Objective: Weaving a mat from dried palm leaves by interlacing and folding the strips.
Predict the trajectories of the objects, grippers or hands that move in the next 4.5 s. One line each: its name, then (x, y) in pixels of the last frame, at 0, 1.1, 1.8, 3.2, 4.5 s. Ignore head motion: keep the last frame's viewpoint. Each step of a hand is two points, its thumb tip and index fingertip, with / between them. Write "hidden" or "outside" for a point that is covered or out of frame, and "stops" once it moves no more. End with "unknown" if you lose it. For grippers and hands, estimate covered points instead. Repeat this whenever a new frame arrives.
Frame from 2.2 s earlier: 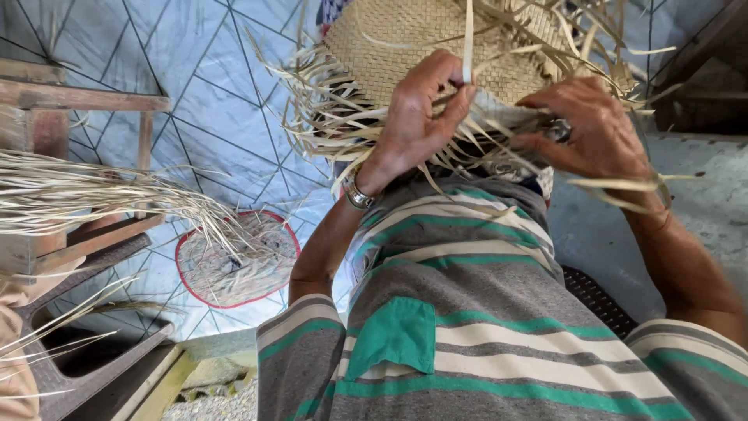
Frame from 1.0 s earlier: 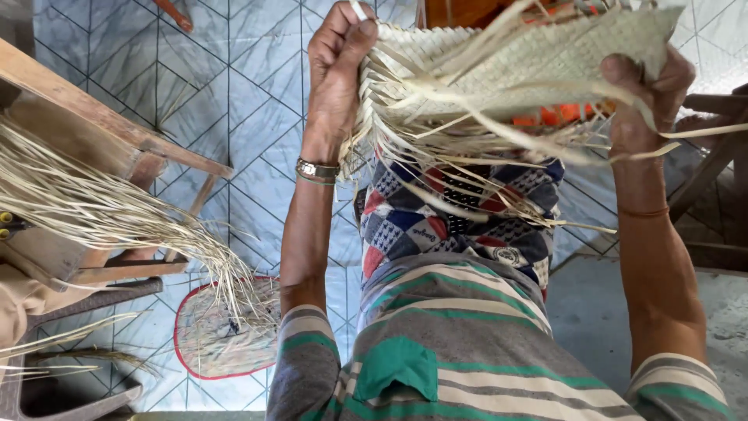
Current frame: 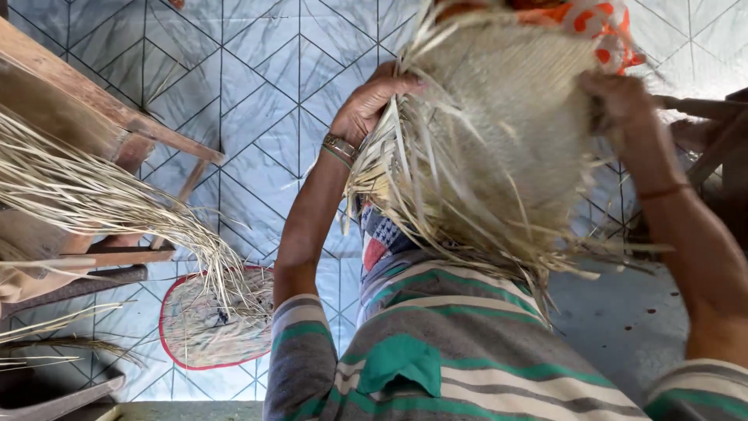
partly woven palm leaf mat: (491, 134) (468, 171) (455, 175) (448, 177) (449, 178)
left hand: (419, 83)/(420, 74) (410, 129)/(393, 132) (392, 136)/(385, 126) (384, 113)/(382, 113) (390, 108)/(395, 108)
right hand: (589, 83)/(588, 90) (530, 129)/(552, 110) (417, 140)/(401, 119) (406, 152)/(396, 125) (400, 102)/(399, 96)

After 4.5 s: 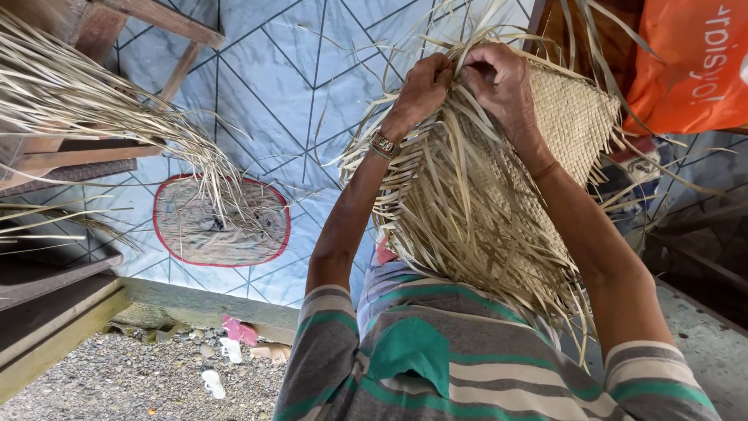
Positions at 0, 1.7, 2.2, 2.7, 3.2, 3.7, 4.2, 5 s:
left hand: (446, 76)/(453, 76) (455, 64)/(450, 74) (469, 60)/(469, 70) (476, 75)/(470, 74) (462, 67)/(457, 61) (463, 69)/(460, 62) (464, 59)/(456, 72) (470, 68)/(457, 74)
right hand: (463, 72)/(464, 66) (495, 107)/(510, 108) (745, 215)/(734, 214) unknown

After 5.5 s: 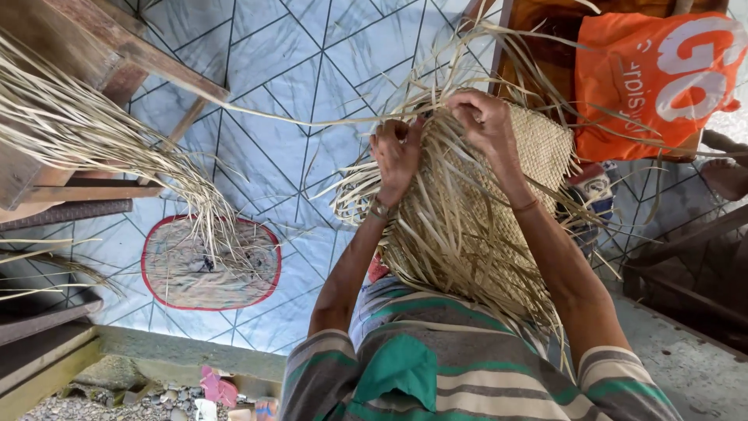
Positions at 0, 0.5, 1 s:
left hand: (417, 121)/(412, 131) (430, 108)/(427, 118) (428, 115)/(427, 109)
right hand: (454, 107)/(448, 99) (449, 107)/(442, 103) (432, 103)/(438, 100)

